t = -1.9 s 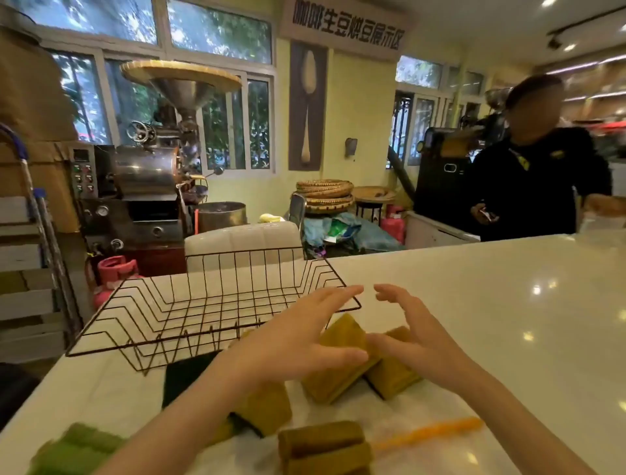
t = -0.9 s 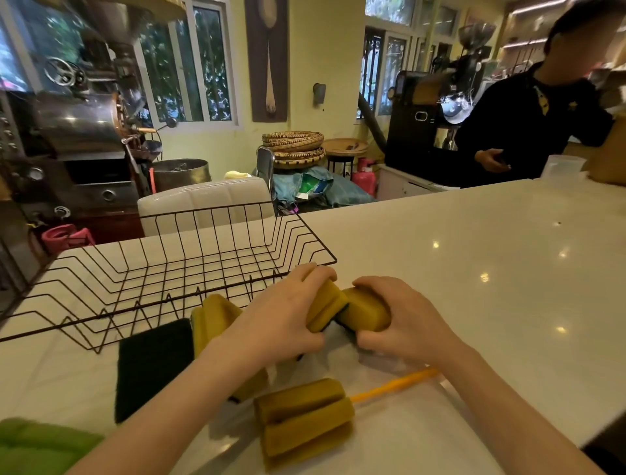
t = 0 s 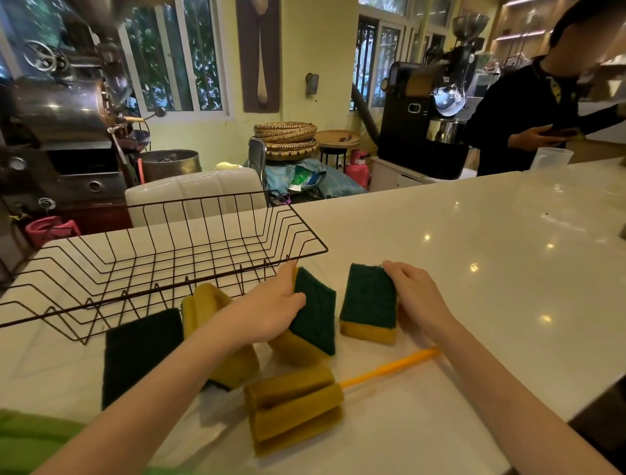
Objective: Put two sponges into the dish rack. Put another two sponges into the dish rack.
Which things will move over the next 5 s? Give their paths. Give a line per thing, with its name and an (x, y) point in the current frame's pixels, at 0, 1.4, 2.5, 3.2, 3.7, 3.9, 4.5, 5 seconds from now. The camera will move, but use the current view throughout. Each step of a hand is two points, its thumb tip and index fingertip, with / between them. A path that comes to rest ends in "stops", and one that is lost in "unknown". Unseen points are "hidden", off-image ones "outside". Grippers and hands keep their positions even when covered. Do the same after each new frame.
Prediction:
yellow sponge with green scouring pad: (306, 319) (310, 306) (204, 246) (215, 247) (208, 245) stops
yellow sponge with green scouring pad: (370, 303) (378, 289) (250, 223) (252, 237) (246, 237) stops
yellow sponge with green scouring pad: (217, 333) (217, 333) (217, 333) (217, 333) (217, 333) (217, 333) (219, 341) (255, 329)
left hand: (309, 289)/(304, 255) (321, 321)/(337, 282) (212, 251)/(217, 227) (227, 251)/(227, 234) (224, 251)/(228, 216) (206, 274)/(197, 196) (195, 406)/(181, 298) (193, 390)/(183, 308)
right hand: (384, 259)/(371, 274) (380, 306)/(359, 272) (255, 236)/(237, 214) (255, 249)/(235, 229) (221, 242)/(206, 202) (190, 255)/(178, 194) (188, 395)/(147, 304) (238, 362)/(206, 295)

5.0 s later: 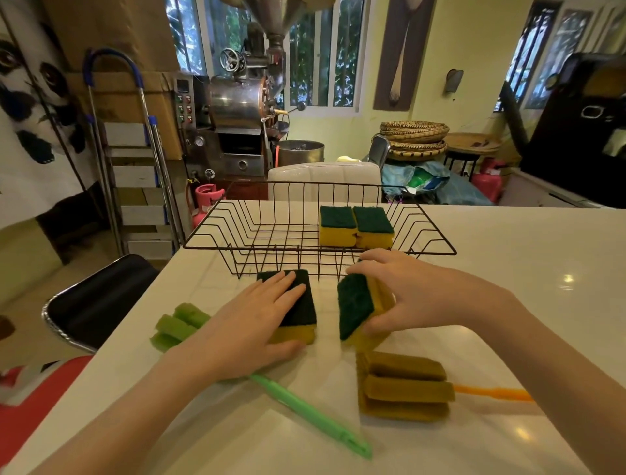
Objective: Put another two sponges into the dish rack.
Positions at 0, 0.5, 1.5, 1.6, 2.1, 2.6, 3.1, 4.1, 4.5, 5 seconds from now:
yellow sponge with dark green scouring pad: (291, 307) (291, 307) (308, 285) (308, 260) (278, 208) (264, 222) stops
yellow sponge with green scouring pad: (364, 309) (372, 313) (380, 293) (384, 276) (337, 194) (300, 199) (299, 216) (301, 225) stops
left hand: (314, 338)/(316, 271) (316, 339)/(323, 275) (314, 309)/(322, 258) (310, 286)/(322, 232) (280, 224)/(289, 187) (266, 235)/(276, 207) (264, 236)/(274, 208) (271, 234)/(279, 214) (312, 229)/(324, 197) (434, 394)/(446, 283)
right hand: (355, 329)/(335, 265) (378, 341)/(358, 284) (381, 305)/(361, 266) (395, 291)/(368, 249) (339, 216)/(334, 173) (302, 210)/(298, 179) (299, 224)/(294, 198) (294, 235)/(288, 212) (305, 229)/(296, 190) (423, 330)/(406, 289)

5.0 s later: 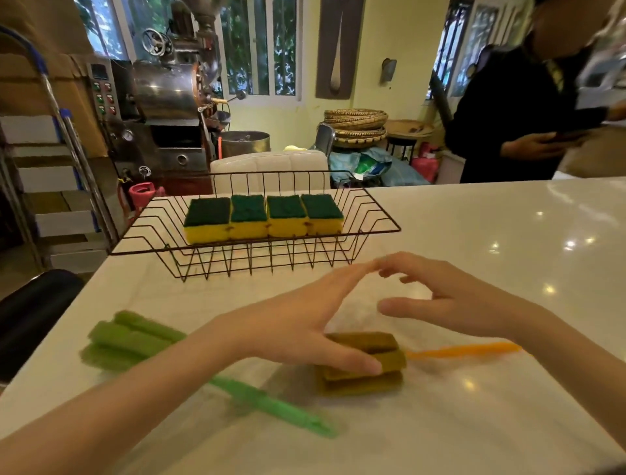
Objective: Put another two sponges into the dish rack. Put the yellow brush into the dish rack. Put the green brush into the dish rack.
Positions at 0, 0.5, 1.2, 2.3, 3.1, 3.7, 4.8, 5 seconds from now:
yellow sponge brush with orange handle: (393, 359) (386, 351) (293, 211) (234, 244) (244, 233) stops
green sponge brush with green handle: (201, 374) (201, 374) (201, 374) (201, 374) (201, 374) (211, 344) (333, 148) (336, 158)
left hand: (388, 364)/(392, 257) (368, 388)/(386, 326) (257, 217)/(270, 178) (206, 244)/(216, 224) (164, 353)/(191, 262) (184, 366)/(204, 310) (306, 182)/(321, 179) (298, 198)/(310, 186)
right hand: (374, 305)/(355, 267) (419, 359)/(414, 352) (330, 217)/(325, 215) (267, 239)/(260, 246) (206, 354)/(180, 268) (249, 364)/(237, 358) (317, 166)/(311, 159) (310, 171)/(307, 164)

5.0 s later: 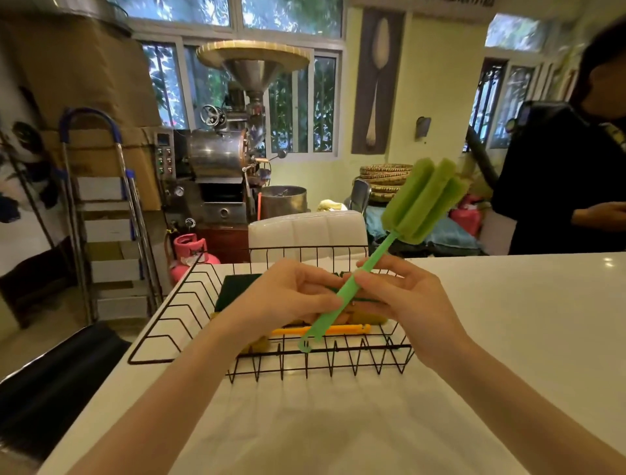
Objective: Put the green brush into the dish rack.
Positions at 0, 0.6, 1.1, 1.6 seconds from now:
green sponge brush with green handle: (384, 247) (342, 321) (341, 353) (341, 350)
left hand: (342, 302)/(356, 286) (286, 325)/(301, 319) (293, 343)/(303, 350) (308, 333)/(291, 357)
right hand: (357, 272)/(353, 263) (368, 319)/(352, 294) (360, 331)/(354, 334) (360, 309)/(349, 329)

